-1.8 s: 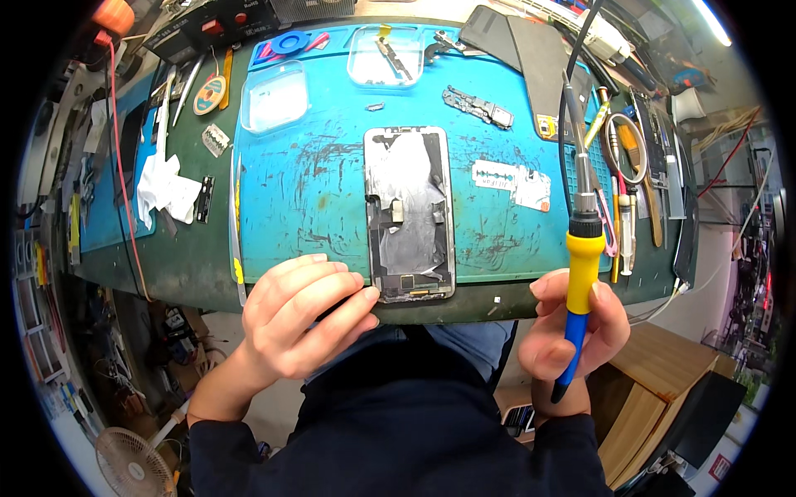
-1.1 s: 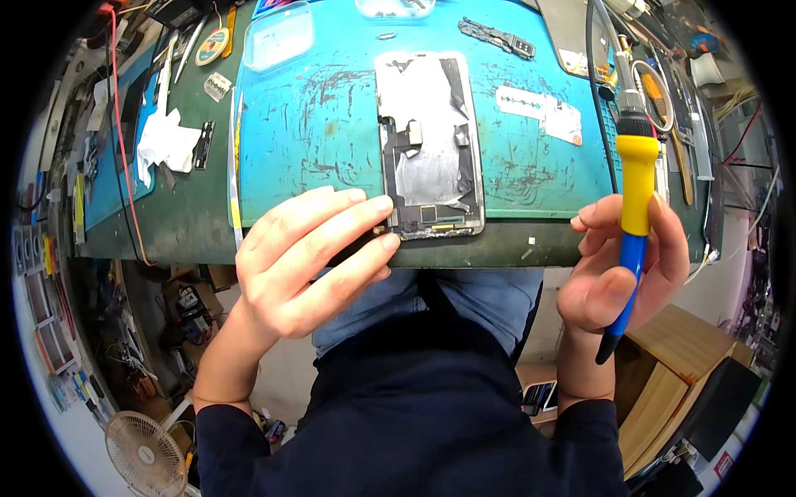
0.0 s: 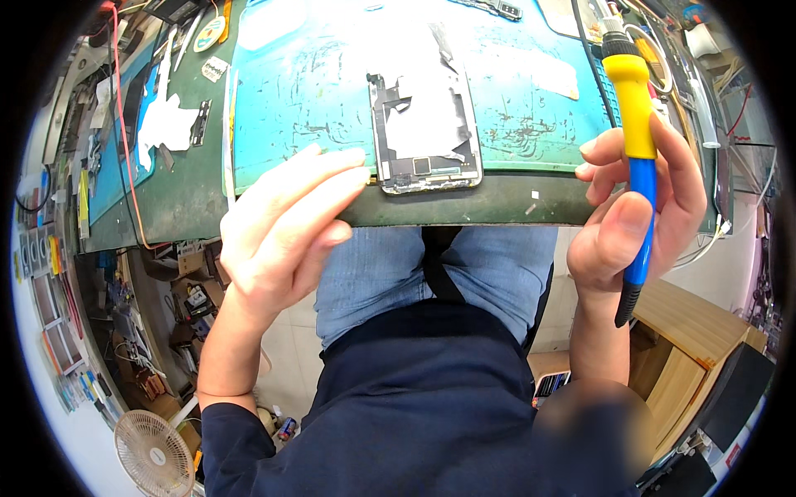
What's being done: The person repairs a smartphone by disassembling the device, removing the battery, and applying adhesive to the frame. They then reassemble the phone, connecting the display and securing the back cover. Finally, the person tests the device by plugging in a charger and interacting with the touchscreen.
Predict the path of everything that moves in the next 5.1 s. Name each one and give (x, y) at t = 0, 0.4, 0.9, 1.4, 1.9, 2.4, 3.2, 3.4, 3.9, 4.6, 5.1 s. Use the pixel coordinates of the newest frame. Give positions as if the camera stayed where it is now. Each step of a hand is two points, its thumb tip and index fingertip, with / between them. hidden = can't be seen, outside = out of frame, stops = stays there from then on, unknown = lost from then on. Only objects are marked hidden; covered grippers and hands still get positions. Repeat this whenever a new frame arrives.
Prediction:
yellow and blue soldering iron: (632, 106) (630, 107) (623, 112) (618, 118) (616, 122) (610, 113) (737, 92) hidden hidden hidden hidden
phone body with battery: hidden hidden hidden (678, 31) (678, 31) (678, 31) (678, 31) (678, 31) (678, 31) (678, 31) (650, 47)
left hand: (360, 211)/(359, 177) (354, 203)/(359, 177) (338, 191)/(344, 171) (257, 174)/(311, 140) (311, 244)/(324, 188) (358, 238)/(375, 188) (299, 235)/(291, 235) (245, 209)/(228, 206) (242, 238)/(232, 197) (207, 284)/(207, 267) (261, 308)/(258, 286)
right hand: (642, 216)/(631, 99) (630, 215)/(634, 101) (603, 234)/(625, 122) (588, 228)/(634, 141) (590, 229)/(631, 146) (578, 222)/(620, 143) unknown

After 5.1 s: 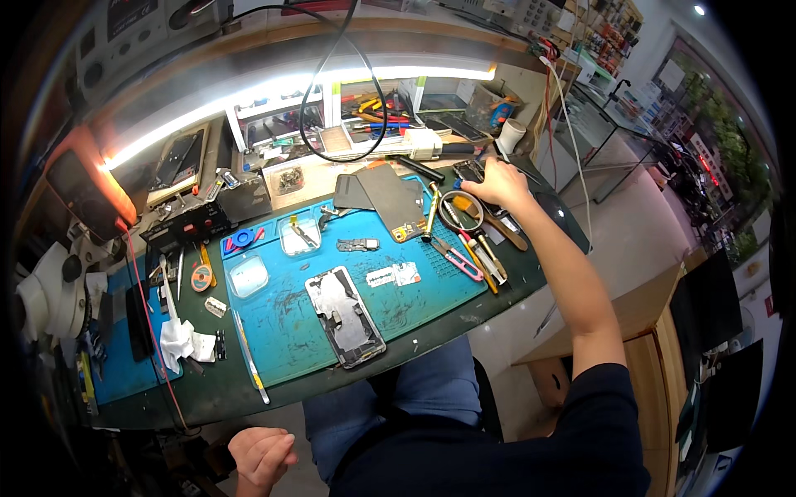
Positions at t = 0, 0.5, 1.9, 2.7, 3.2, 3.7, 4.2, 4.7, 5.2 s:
phone display panel: (345, 317) (345, 317) (342, 314) (408, 219) (344, 246) (310, 274) (324, 242) (319, 268) (313, 287)
phone body with battery: (474, 174) (490, 156) (277, 408) (310, 327) (326, 334) (326, 334) (324, 334) (330, 323) (332, 322)
left hand: (294, 450)/(287, 439) (303, 448)/(304, 429) (260, 446)/(258, 379) (296, 357)/(294, 319) (329, 378)/(347, 359) (279, 296)/(279, 274) (312, 377)/(286, 296) (316, 364)/(289, 316) (321, 370)/(304, 312)
right hand: (463, 186)/(490, 170) (481, 176)/(496, 148) (336, 343)/(380, 280) (415, 210)/(404, 191) (359, 243)/(350, 221) (324, 267)/(310, 242) (359, 251)/(352, 227) (353, 271)/(343, 252) (347, 288)/(335, 273)

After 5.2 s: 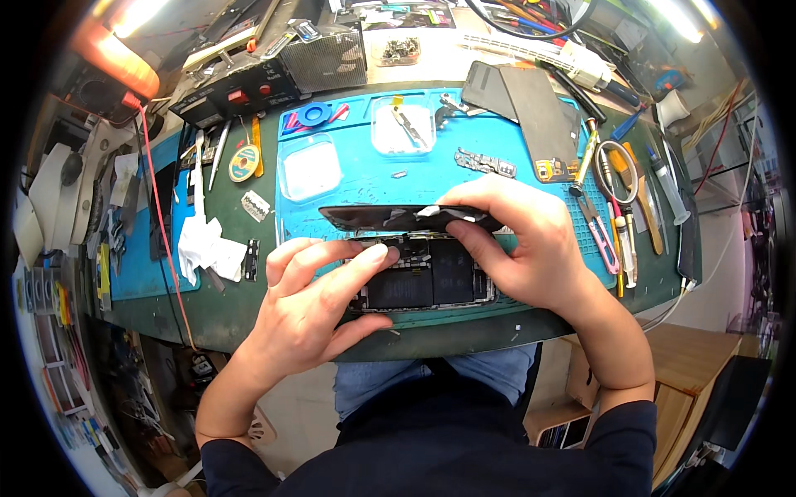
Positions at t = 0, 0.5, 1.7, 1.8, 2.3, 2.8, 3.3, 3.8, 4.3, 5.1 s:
left hand: (381, 321)/(383, 247) (378, 320)/(383, 245) (379, 322)/(385, 262) (378, 322)/(385, 264) (377, 321)/(383, 261) (379, 324)/(381, 258) (380, 323)/(383, 259) (381, 316)/(395, 267) (387, 312)/(403, 265) (346, 248)/(325, 144)

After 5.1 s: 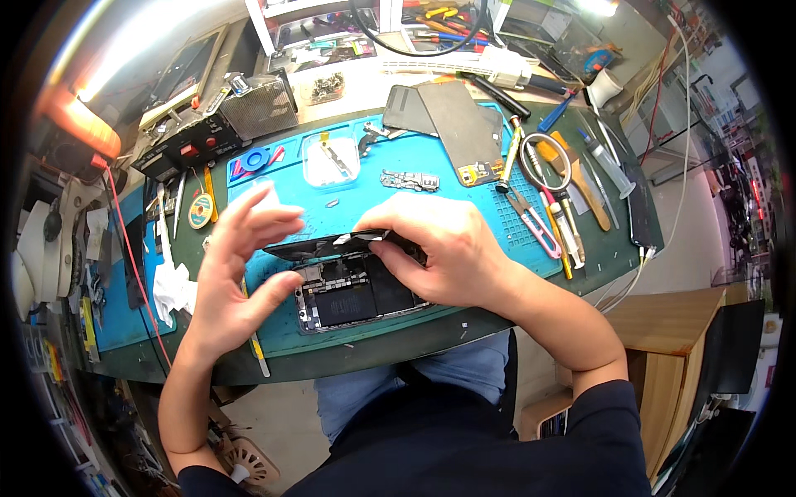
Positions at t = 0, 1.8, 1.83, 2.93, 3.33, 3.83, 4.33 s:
phone display panel: (342, 245) (364, 231) stops
metal tweezers with yellow tape: hidden hidden hidden hidden (548, 287) (425, 329) (426, 332)
left hand: (293, 275)/(264, 186) (341, 267)/(331, 215) (344, 266)/(331, 213) (363, 257)/(325, 213) (358, 263)/(321, 213) (353, 267)/(326, 212) (354, 271)/(324, 213)
right hand: (381, 247)/(365, 228) (389, 288)/(368, 275) (390, 287)/(369, 274) (511, 309)/(515, 309) (517, 286)/(514, 274) (385, 334)/(388, 305) (378, 327)/(380, 300)

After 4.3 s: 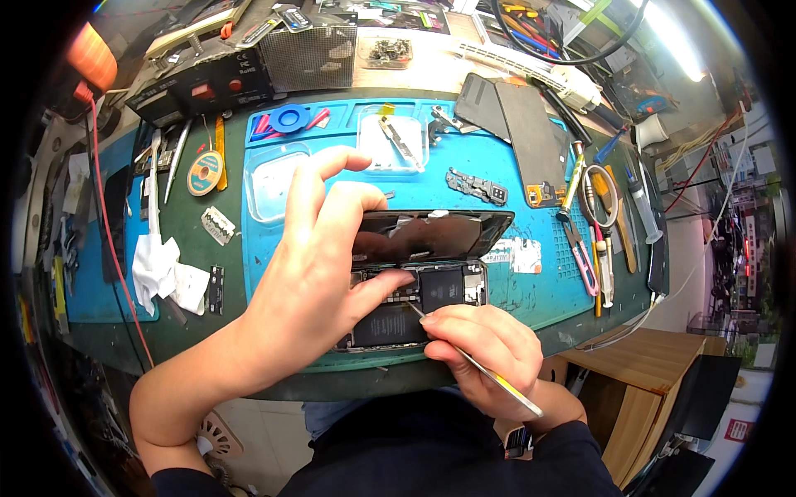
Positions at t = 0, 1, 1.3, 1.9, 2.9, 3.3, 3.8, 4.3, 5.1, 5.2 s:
phone display panel: (423, 236) (422, 237) (422, 236) (422, 238) (421, 234) (419, 235) (418, 234) (421, 237) (412, 276) (409, 282)
metal tweezers with yellow tape: (476, 362) (474, 361) (472, 362) (473, 359) (465, 355) (430, 333) (416, 339) (420, 334) (535, 288) (533, 291)
left hand: (393, 277)/(380, 208) (392, 283)/(377, 210) (389, 284)/(374, 209) (390, 287)/(376, 211) (373, 250)/(373, 212) (373, 250)/(376, 211) (372, 250)/(372, 212) (375, 251)/(376, 214) (358, 296)/(364, 270) (377, 329)/(381, 265)
right hand: (418, 349)/(430, 321) (417, 344)/(430, 322) (417, 343)/(427, 322) (421, 340)/(429, 322) (433, 360)/(418, 346) (390, 359)/(408, 338) (386, 359)/(405, 336) (408, 352)/(405, 334) (500, 282)/(507, 265) (498, 292)/(503, 274)

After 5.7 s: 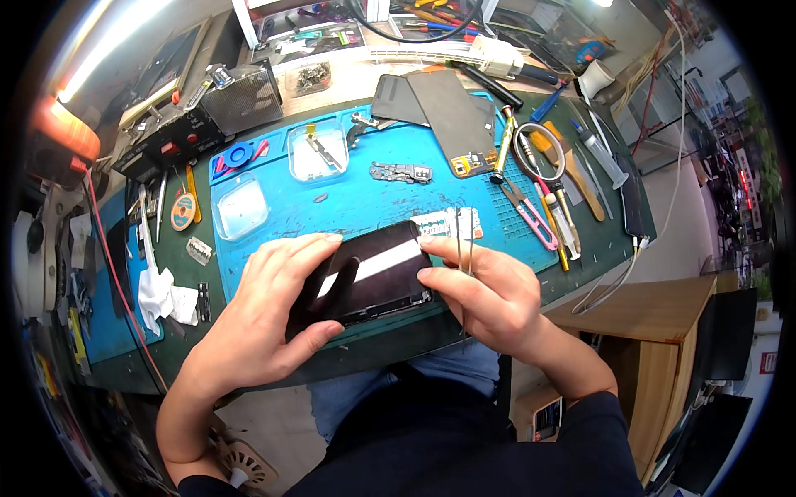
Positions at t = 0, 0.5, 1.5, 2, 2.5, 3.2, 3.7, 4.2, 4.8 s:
metal tweezers with yellow tape: (465, 267) (465, 282) (491, 281) (492, 277) (497, 274) (531, 228) (526, 218) stops
left hand: (332, 331)/(335, 242) (329, 340)/(341, 251) (306, 346)/(314, 236) (306, 341)/(319, 234) (305, 340)/(318, 229) (303, 345)/(315, 233) stops
right hand: (442, 291)/(430, 268) (451, 302)/(437, 284) (462, 270)/(462, 256) (464, 263)/(465, 252) (461, 268)/(469, 243) (498, 250)/(527, 207) (482, 240)/(522, 198) (526, 238)/(533, 224) (534, 236)/(537, 220)

